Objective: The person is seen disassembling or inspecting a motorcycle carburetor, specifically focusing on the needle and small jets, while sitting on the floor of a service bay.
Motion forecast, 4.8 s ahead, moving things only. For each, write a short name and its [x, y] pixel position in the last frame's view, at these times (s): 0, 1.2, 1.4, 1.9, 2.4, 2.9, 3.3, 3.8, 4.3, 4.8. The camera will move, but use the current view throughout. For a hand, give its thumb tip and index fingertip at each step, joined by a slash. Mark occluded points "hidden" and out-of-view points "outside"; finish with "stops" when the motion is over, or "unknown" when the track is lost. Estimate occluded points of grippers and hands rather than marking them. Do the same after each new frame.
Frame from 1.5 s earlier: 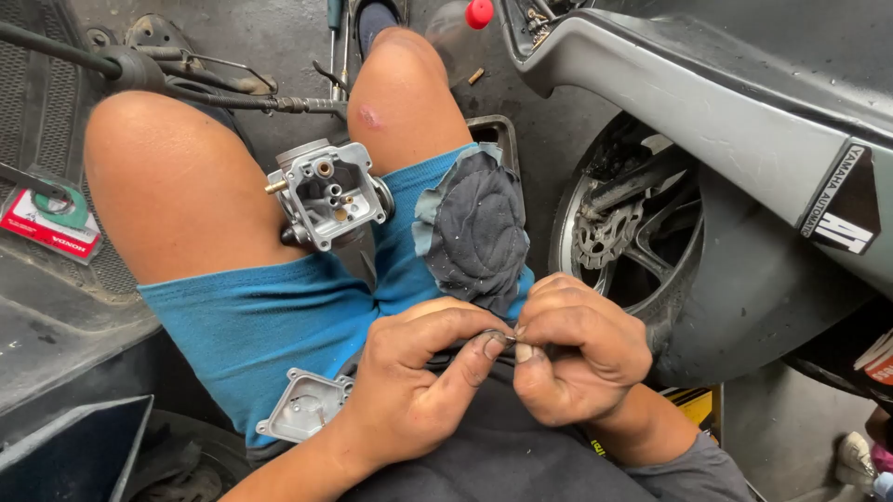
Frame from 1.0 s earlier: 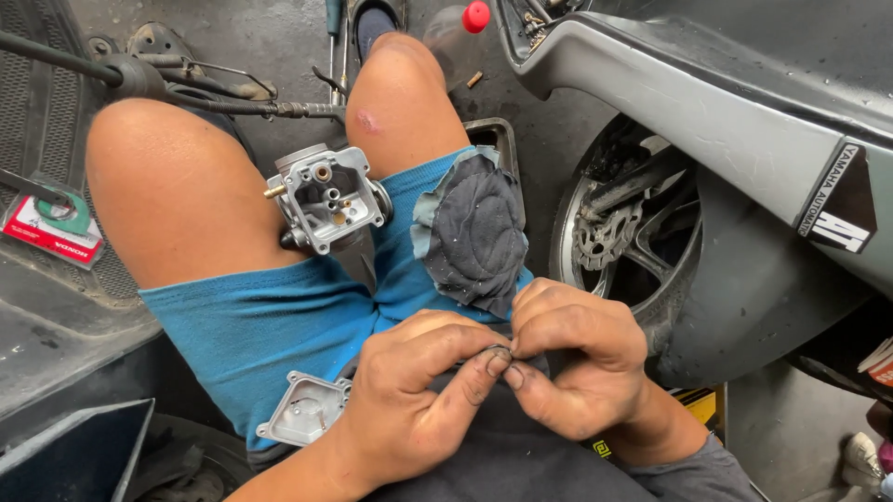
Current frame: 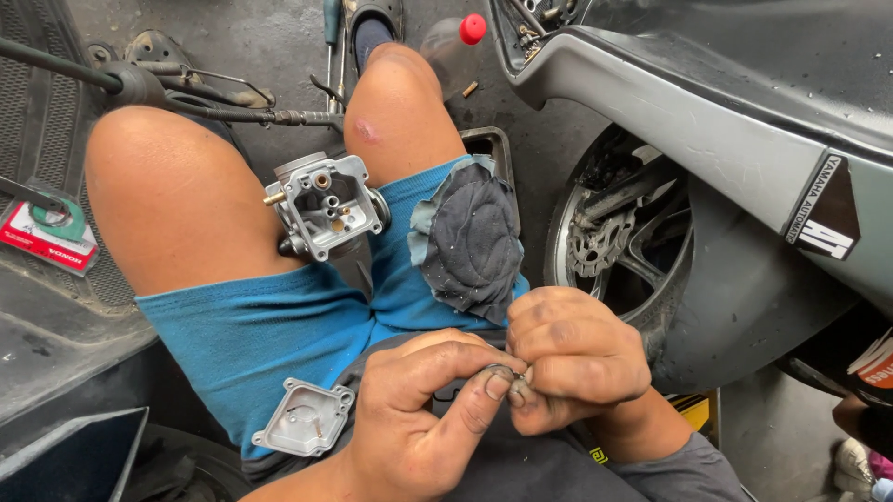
thin black rubber gasket: [519, 375] [517, 360] [497, 337] [479, 303] [485, 299] [490, 301] [495, 310] [473, 315] [489, 330] [499, 320]
left hand: [505, 374]/[520, 371] [503, 365]/[518, 365] [491, 350]/[496, 352] [458, 309]/[485, 303] [469, 310]/[489, 301] [479, 325]/[492, 320] [484, 328]/[490, 318] [441, 311]/[448, 309] [481, 334]/[477, 337] [477, 326]/[475, 331]
right hand: [511, 392]/[531, 380] [510, 373]/[534, 365] [501, 353]/[505, 340] [543, 253]/[548, 302] [587, 263]/[490, 256] [499, 292]/[492, 290] [506, 300]/[503, 315] [539, 312]/[520, 247] [490, 333]/[496, 325] [531, 321]/[531, 313]

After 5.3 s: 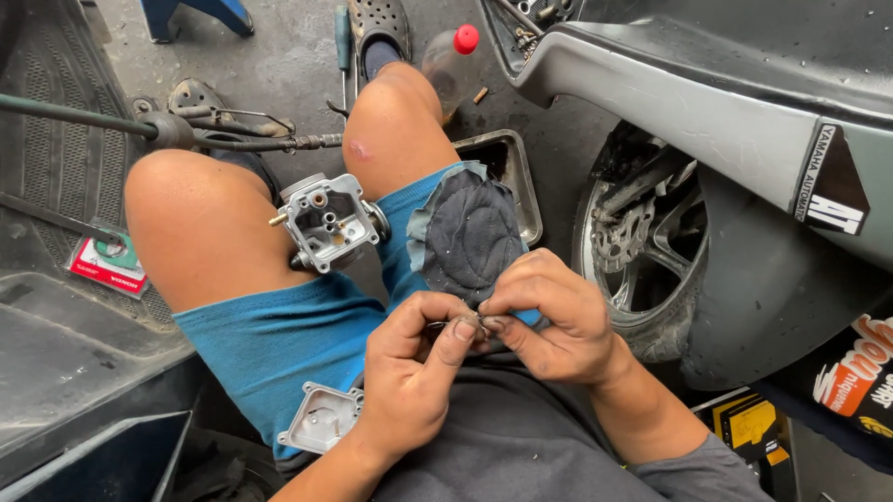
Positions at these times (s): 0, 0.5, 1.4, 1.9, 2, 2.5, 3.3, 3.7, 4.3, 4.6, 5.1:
thin black rubber gasket: [474, 321] [489, 302] [496, 326] [492, 334] [496, 332] [478, 344] [500, 357] [509, 349] [505, 348] [505, 356] [509, 359]
left hand: [468, 324]/[471, 327] [455, 303]/[460, 306] [488, 335]/[482, 340] [444, 345]/[440, 359] [450, 346]/[446, 362] [460, 345]/[457, 360] [492, 351]/[491, 357] [483, 349]/[487, 355] [494, 349]/[493, 351] [494, 356]/[494, 351] [494, 358]/[498, 362]
right hand: [492, 321]/[487, 311] [517, 321]/[523, 287] [512, 333]/[501, 324] [541, 315]/[537, 317] [541, 315]/[544, 314] [480, 346]/[492, 343] [500, 357]/[506, 351] [515, 350]/[534, 350] [505, 351]/[511, 354] [511, 356]/[520, 354] [511, 372]/[527, 359]

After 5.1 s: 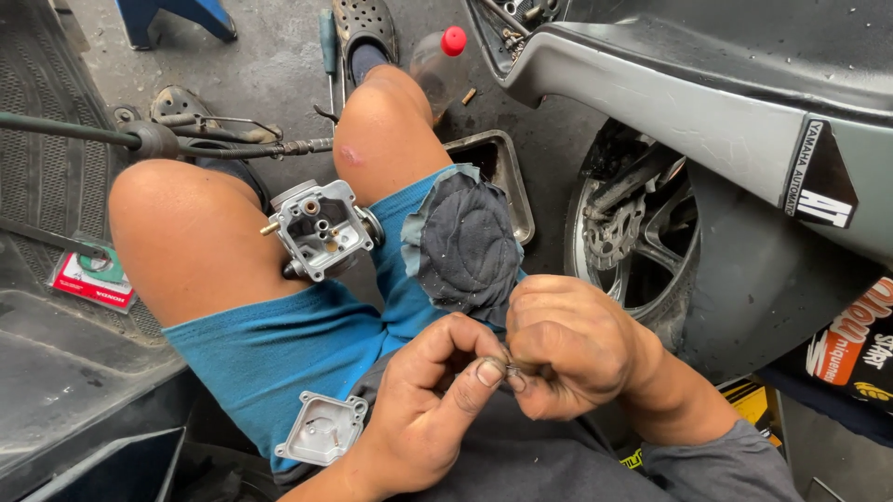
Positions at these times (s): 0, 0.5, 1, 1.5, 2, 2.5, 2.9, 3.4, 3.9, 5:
left hand: [493, 365]/[496, 369] [489, 368]/[500, 357] [489, 370]/[504, 356] [476, 369]/[506, 349] [465, 373]/[478, 366] [482, 377]/[498, 366] [476, 382]/[506, 364] [479, 388]/[496, 376] [477, 376]/[488, 367] [465, 375]/[469, 374]
right hand: [511, 379]/[526, 365] [524, 365]/[510, 363] [513, 368]/[518, 358] [514, 365]/[525, 356] [525, 345]/[539, 338] [515, 381]/[517, 366] [519, 377]/[525, 367] [528, 363]/[530, 356] [517, 381]/[533, 359] [501, 381]/[528, 376]

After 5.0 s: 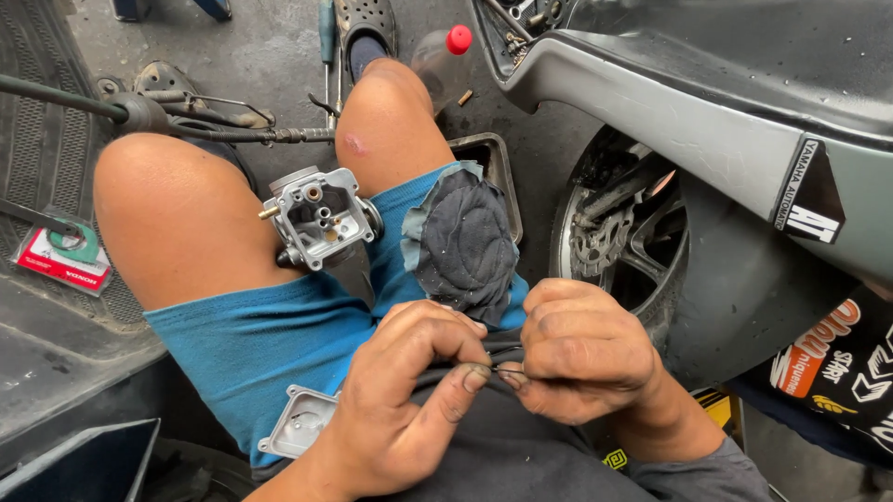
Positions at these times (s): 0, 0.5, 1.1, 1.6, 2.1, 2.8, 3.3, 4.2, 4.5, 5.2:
thin black rubber gasket: [505, 370] [468, 304] [486, 305] [499, 314] [488, 324] [491, 330] [497, 336] [499, 337] [503, 335] [507, 340]
left hand: [474, 371]/[475, 371] [433, 287]/[437, 295] [460, 287]/[461, 288] [475, 307]/[474, 313] [472, 315]/[473, 323] [478, 327]/[475, 334] [481, 332]/[481, 335] [485, 336]/[483, 340] [485, 337]/[483, 340] [490, 341]/[487, 347]
right hand: [506, 379]/[531, 376] [515, 314]/[537, 322] [498, 313]/[492, 278] [489, 316]/[508, 303] [486, 332]/[505, 337] [493, 340]/[516, 343] [498, 343]/[522, 346] [500, 350]/[525, 348] [503, 349]/[534, 351] [508, 351]/[551, 359]

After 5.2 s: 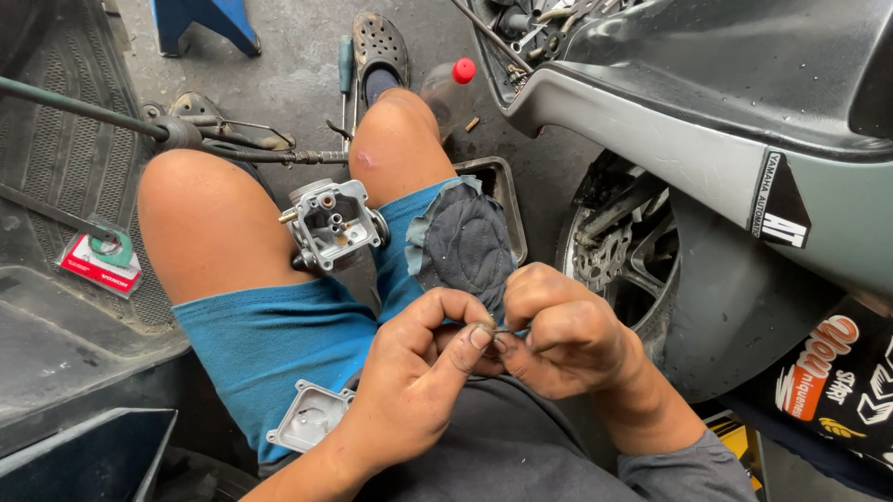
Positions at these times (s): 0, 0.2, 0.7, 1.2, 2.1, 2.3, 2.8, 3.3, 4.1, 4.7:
thin black rubber gasket: [502, 330] [498, 329] [498, 329] [493, 325] [484, 313] [482, 306] [499, 291] [508, 270] [524, 233] [512, 236]
silver carburetor float bowl: [310, 417] [310, 417] [310, 417] [310, 417] [310, 417] [310, 417] [310, 417] [310, 417] [363, 329] [507, 257]
left hand: [486, 330]/[484, 337] [484, 329]/[484, 335] [486, 329]/[485, 336] [482, 325]/[482, 328] [477, 304]/[479, 310] [463, 287]/[477, 295] [462, 270]/[471, 279] [301, 385]/[275, 330] [414, 348]/[373, 310] [454, 211]/[500, 212]
right hand: [503, 340]/[542, 348] [504, 337]/[526, 352] [502, 340]/[531, 347] [499, 334]/[527, 349] [492, 324]/[508, 331] [492, 301]/[506, 310] [519, 282]/[516, 295] [581, 240]/[590, 241] [573, 207]/[556, 222] [542, 233]/[533, 236]

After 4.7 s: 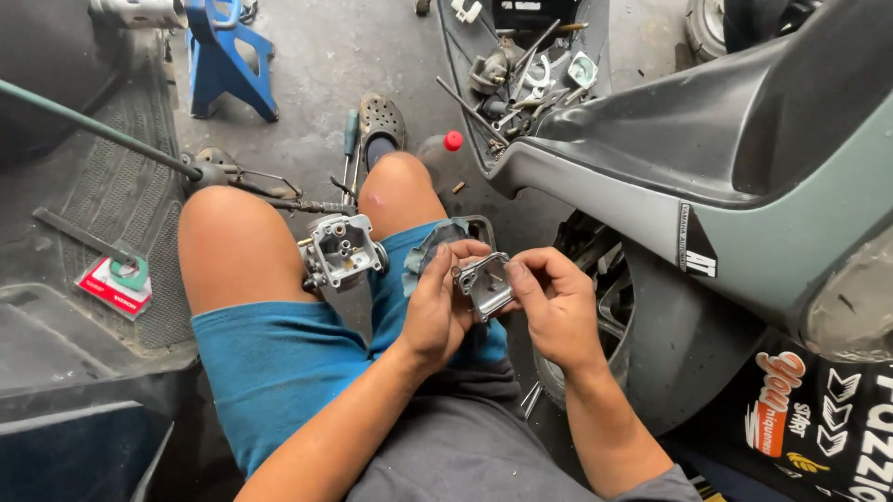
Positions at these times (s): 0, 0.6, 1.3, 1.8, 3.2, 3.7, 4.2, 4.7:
thin black rubber gasket: [491, 268] [484, 261] [479, 269] [424, 277] hidden hidden hidden [438, 289]
silver carburetor float bowl: [487, 286] [477, 286] [475, 288] [419, 282] [454, 277] [448, 276] [443, 279] [440, 294]
left hand: [443, 246]/[481, 250] [434, 239]/[484, 253] [462, 275]/[486, 255] [410, 292]/[422, 247] unknown
right hand: [515, 263]/[508, 267] [526, 256]/[524, 247] [497, 286]/[491, 267] [446, 298]/[445, 272] [463, 275]/[461, 262] [452, 277]/[451, 266] [459, 271]/[454, 276] [462, 300]/[468, 280]

